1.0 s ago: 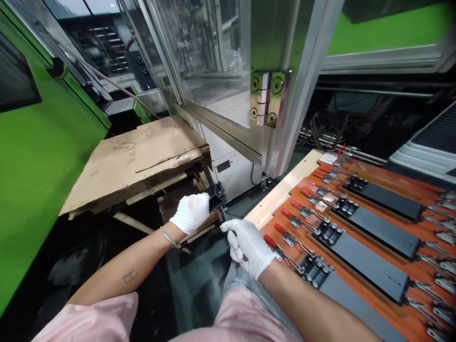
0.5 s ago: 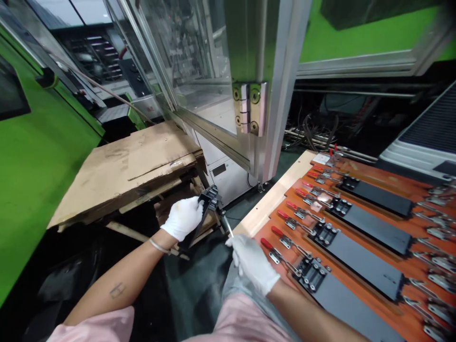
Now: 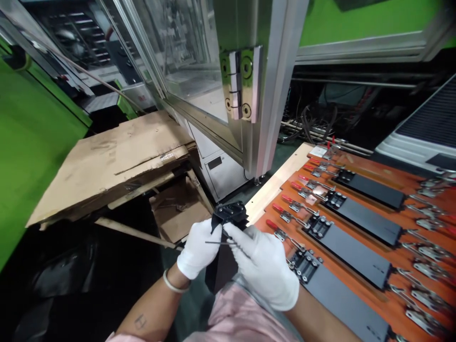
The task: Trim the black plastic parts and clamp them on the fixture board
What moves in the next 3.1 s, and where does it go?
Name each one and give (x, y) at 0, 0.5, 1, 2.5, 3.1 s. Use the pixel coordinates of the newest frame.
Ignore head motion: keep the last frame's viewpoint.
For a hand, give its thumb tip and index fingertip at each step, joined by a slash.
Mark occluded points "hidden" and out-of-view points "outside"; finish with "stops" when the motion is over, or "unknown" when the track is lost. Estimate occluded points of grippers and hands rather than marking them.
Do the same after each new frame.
black plastic part with metal inserts: (225, 242) (229, 248) (232, 258) (237, 266) (238, 272)
thin metal trimming file: (227, 244) (227, 249) (237, 266) (250, 232) (254, 243)
left hand: (221, 223)/(220, 235) (227, 228)/(225, 240) (229, 228)/(230, 242) (237, 232)/(237, 245) (248, 239)/(245, 253)
right hand: (234, 240)/(223, 226) (242, 238)/(230, 232) (240, 245)/(236, 239) (262, 237)/(256, 243) (268, 243)/(260, 251)

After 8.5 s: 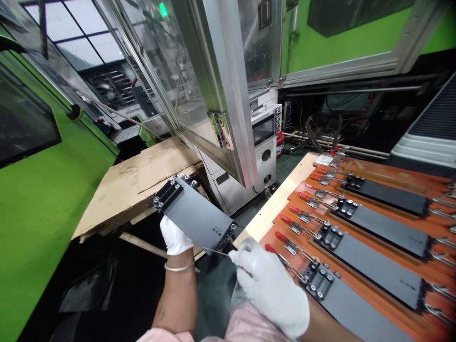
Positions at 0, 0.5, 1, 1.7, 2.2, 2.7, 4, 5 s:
black plastic part with metal inserts: hidden hidden (192, 215) (191, 215) (190, 215) (188, 215) (190, 215) (216, 239)
thin metal trimming file: (227, 255) (227, 250) (240, 257) (256, 236) (255, 237) (250, 244) (242, 258) (249, 239)
right hand: (242, 262)/(229, 260) (242, 261)/(227, 258) (252, 265)/(236, 263) (268, 245)/(260, 254) (266, 247)/(257, 254) (263, 252)/(257, 262) (253, 263)/(240, 264) (254, 240)/(243, 241)

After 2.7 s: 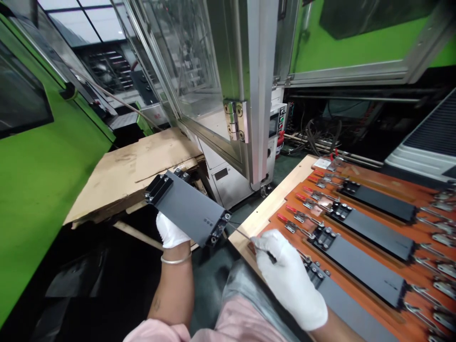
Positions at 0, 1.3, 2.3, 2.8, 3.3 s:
black plastic part with metal inserts: (187, 207) (189, 207) (215, 233) (232, 249) (291, 271)
thin metal trimming file: (250, 239) (241, 252) (250, 235) (266, 231) (326, 275)
right hand: (263, 248)/(256, 257) (252, 258)/(239, 258) (255, 236)/(244, 235) (256, 241)/(254, 235) (301, 271)/(298, 259)

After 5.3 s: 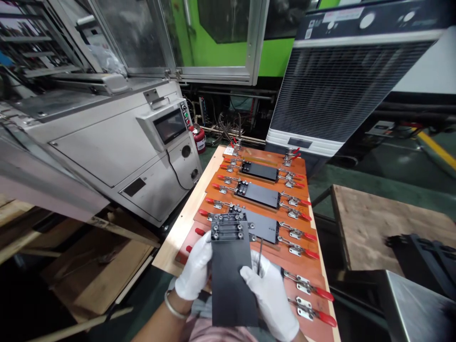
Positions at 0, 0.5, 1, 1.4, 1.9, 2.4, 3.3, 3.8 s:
black plastic part with metal inserts: (232, 269) (219, 254) (219, 256) (217, 253) (219, 249) (218, 246) (227, 259) (227, 267)
thin metal trimming file: (259, 259) (229, 239) (234, 236) (233, 238) (236, 233) (232, 236) (256, 224) (255, 254)
left hand: (216, 239)/(228, 231) (220, 233)/(218, 226) (219, 235)/(216, 231) (219, 232)/(216, 228) (220, 235)/(214, 227) (221, 235)/(213, 231) (226, 244)/(221, 237) (225, 238)/(226, 225)
right hand: (239, 263)/(234, 252) (231, 249)/(225, 253) (236, 245)/(229, 258) (237, 245)/(228, 253) (243, 238)/(234, 245) (234, 240)/(228, 249) (239, 230)/(245, 233) (236, 258)/(240, 256)

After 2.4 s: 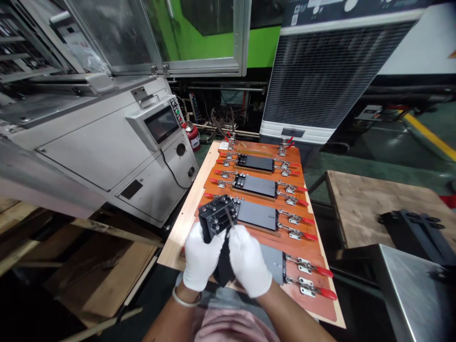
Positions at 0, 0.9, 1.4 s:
black plastic part with metal inserts: (220, 237) (230, 248) (231, 255)
thin metal trimming file: (233, 226) (256, 212) (256, 241)
left hand: (222, 227)/(215, 224) (228, 234)/(223, 229) (226, 228)/(227, 217)
right hand: (235, 230)/(230, 239) (239, 219)/(245, 222) (238, 246)/(242, 244)

